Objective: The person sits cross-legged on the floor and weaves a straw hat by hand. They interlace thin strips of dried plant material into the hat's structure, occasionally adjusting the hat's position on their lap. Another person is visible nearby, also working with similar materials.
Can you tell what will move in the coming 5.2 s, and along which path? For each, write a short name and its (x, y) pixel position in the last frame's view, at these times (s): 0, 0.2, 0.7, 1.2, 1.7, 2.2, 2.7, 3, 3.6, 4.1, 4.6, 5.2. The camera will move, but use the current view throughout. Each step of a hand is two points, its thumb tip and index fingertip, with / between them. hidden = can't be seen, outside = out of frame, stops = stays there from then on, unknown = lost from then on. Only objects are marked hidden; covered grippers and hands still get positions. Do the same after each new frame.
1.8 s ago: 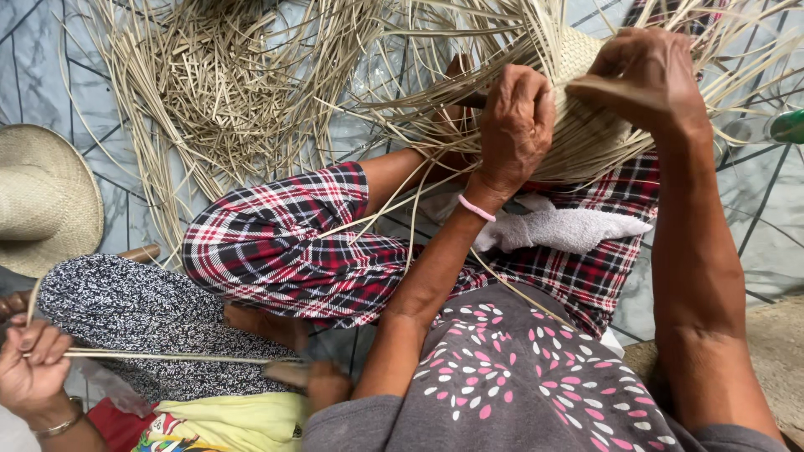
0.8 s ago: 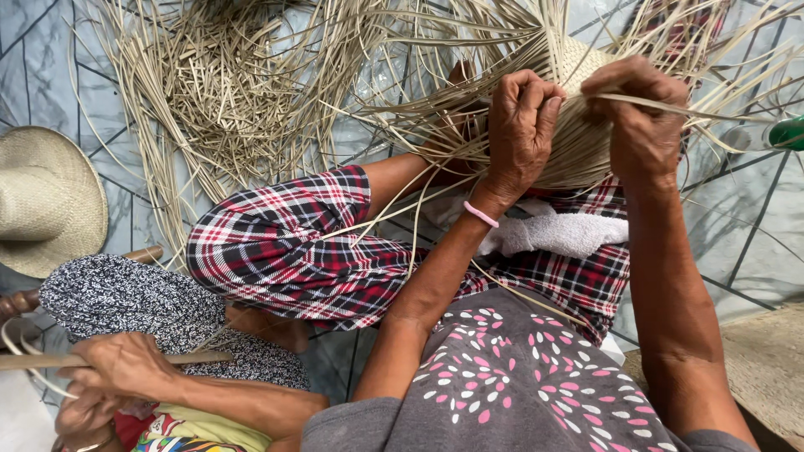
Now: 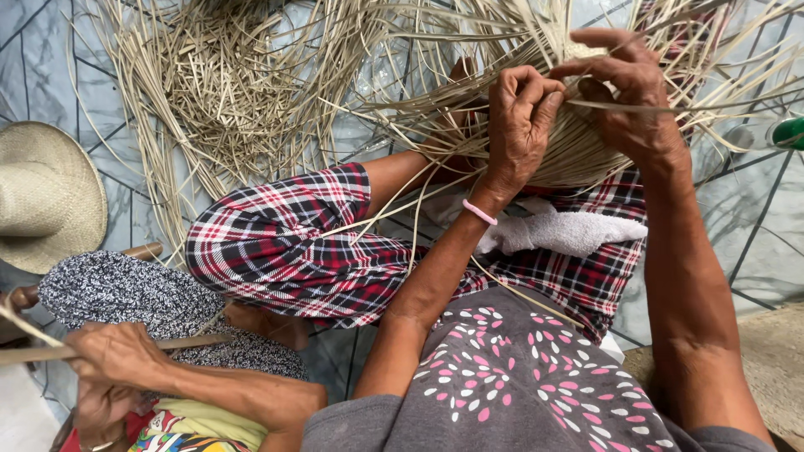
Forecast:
partly woven straw hat: (573, 93) (576, 96) (571, 95) (572, 96) (571, 97) (569, 101) (573, 97) (578, 102) (590, 120) (572, 111) stops
left hand: (557, 93)/(559, 85) (563, 92)/(563, 89) (550, 104)/(550, 93) (542, 84)/(542, 90) (548, 84)/(537, 66) (533, 158)/(511, 113) (553, 111)/(531, 102) (555, 88)/(514, 66) (566, 119)/(540, 56) (534, 169)/(526, 131) (543, 178)/(542, 106) (522, 165)/(504, 107)
right hand: (570, 90)/(559, 73) (588, 77)/(595, 92) (581, 73)/(607, 84) (563, 78)/(603, 84) (556, 112)/(599, 74) (543, 103)/(573, 84) (558, 94)/(573, 86) (615, 79)/(638, 54) (624, 114)/(644, 77) (567, 153)/(630, 105) (573, 154)/(595, 130) (575, 146)/(595, 122)

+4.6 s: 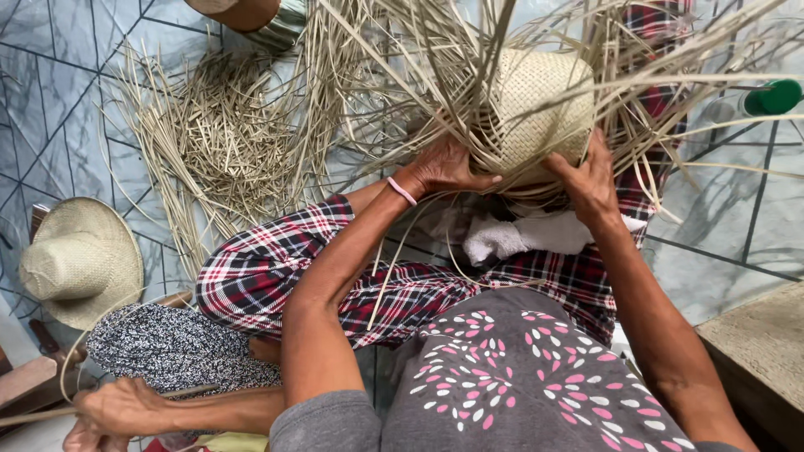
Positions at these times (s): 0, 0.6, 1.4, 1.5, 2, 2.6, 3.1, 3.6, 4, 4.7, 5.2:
left hand: (509, 180)/(500, 113) (494, 170)/(468, 119) (504, 168)/(451, 97) (505, 168)/(461, 101) (500, 168)/(478, 121) (504, 169)/(482, 129) (504, 162)/(468, 123) (499, 162)/(480, 143) (490, 159)/(464, 143) (491, 158)/(469, 132) (492, 159)/(470, 133)

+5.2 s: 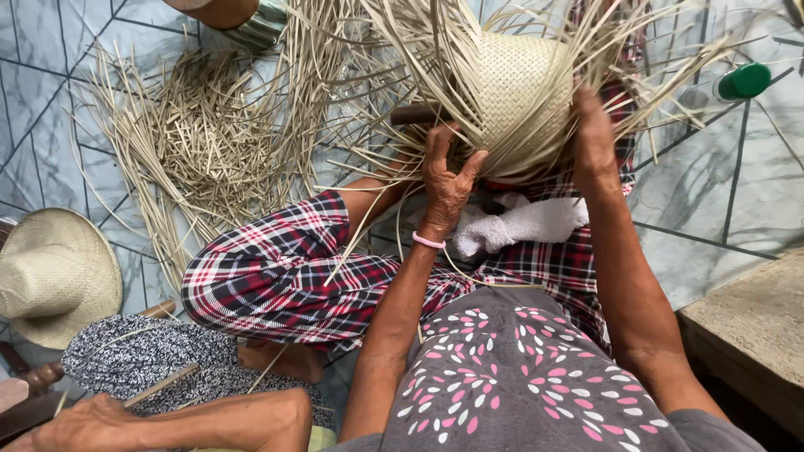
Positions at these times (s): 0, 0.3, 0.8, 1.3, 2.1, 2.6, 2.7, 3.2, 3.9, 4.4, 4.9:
left hand: (483, 150)/(461, 124) (484, 150)/(461, 125) (486, 151)/(467, 137) (489, 152)/(472, 145) (484, 154)/(482, 155) (484, 155)/(484, 144) (486, 152)/(486, 144) (488, 153)/(481, 148) stops
right hand: (587, 94)/(578, 81) (581, 93)/(569, 88) (642, 90)/(675, 57) (500, 146)/(487, 149) (494, 147)/(487, 150) (502, 60)/(519, 51) (519, 114)/(522, 121) (516, 149)/(527, 156) (492, 157)/(496, 151) (473, 110)/(495, 102) (485, 152)/(473, 147)

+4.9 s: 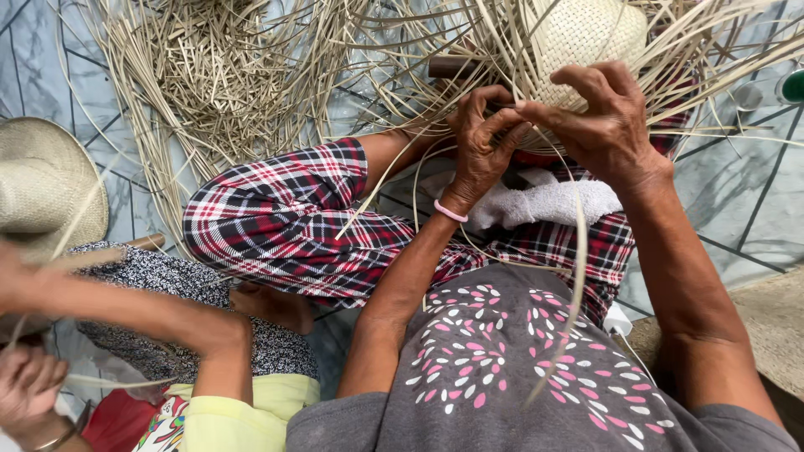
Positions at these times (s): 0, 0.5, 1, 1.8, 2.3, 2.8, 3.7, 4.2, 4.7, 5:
left hand: (529, 123)/(526, 114) (523, 122)/(522, 110) (523, 118)/(522, 122) (531, 120)/(528, 108) (533, 121)/(536, 111) (537, 125)/(531, 115) (532, 115)/(532, 106) (537, 115)/(537, 109) (538, 113)/(537, 112) (527, 104)/(522, 110)
right hand: (531, 117)/(520, 110) (562, 89)/(580, 106) (565, 91)/(586, 113) (543, 103)/(543, 124) (543, 122)/(539, 124) (554, 96)/(567, 106) (533, 108)/(543, 107) (534, 113)/(536, 96) (560, 93)/(575, 99) (544, 99)/(591, 86)

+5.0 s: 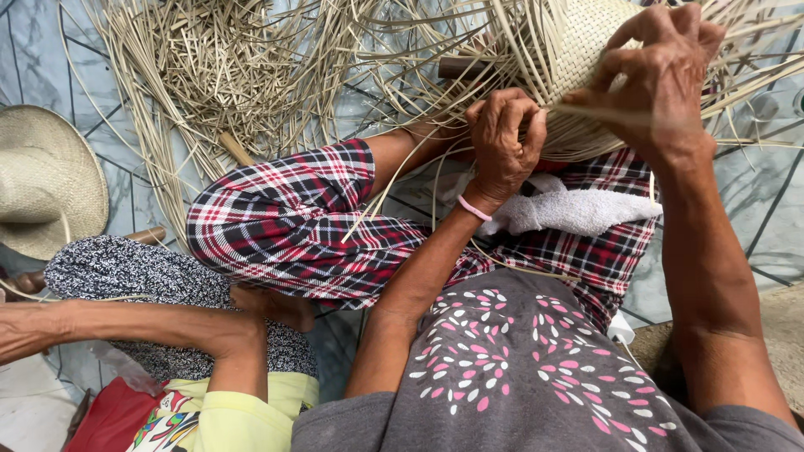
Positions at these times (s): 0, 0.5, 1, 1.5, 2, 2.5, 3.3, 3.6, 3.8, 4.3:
left hand: (540, 110)/(535, 116) (542, 114)/(534, 95) (550, 115)/(549, 106) (556, 112)/(551, 104) (549, 103)/(535, 89) (550, 100)/(551, 95) (546, 90)/(534, 90) (550, 98)/(544, 82) (551, 96)/(551, 87) (554, 105)/(548, 79)
right hand: (557, 104)/(605, 93) (557, 102)/(561, 103) (554, 119)/(563, 112) (565, 90)/(589, 99) (630, 31)/(675, 14) (568, 91)/(546, 102) (591, 56)/(635, 48) (640, 40)/(626, 55) (558, 84)/(570, 98) (586, 68)/(606, 80)

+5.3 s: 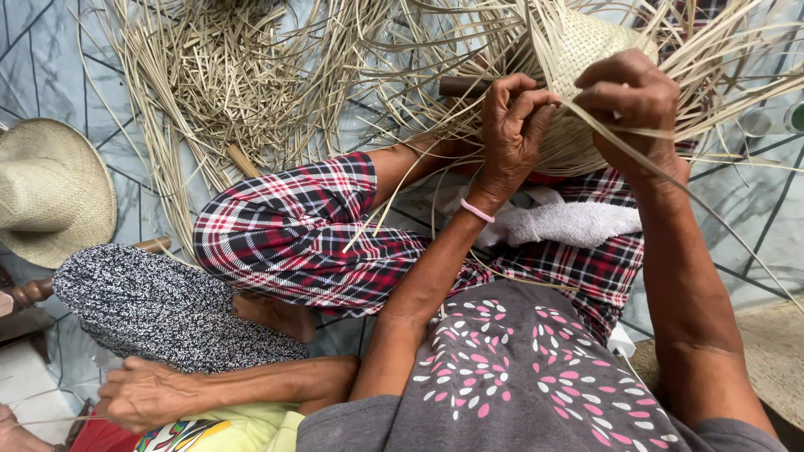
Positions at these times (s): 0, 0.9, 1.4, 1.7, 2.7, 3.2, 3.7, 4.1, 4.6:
left hand: (551, 103)/(553, 97) (542, 90)/(535, 98) (554, 96)/(558, 88) (561, 96)/(559, 89) (553, 104)/(548, 87) (546, 88)/(544, 78) (558, 86)/(556, 75) (556, 92)/(550, 82) (553, 78)/(541, 71)
right hand: (565, 89)/(579, 108) (585, 57)/(634, 44) (591, 79)/(572, 93) (561, 79)/(562, 77) (563, 81)/(588, 75) (680, 26)/outside (566, 61)/(575, 91) (571, 70)/(597, 67) (600, 39)/(636, 6)

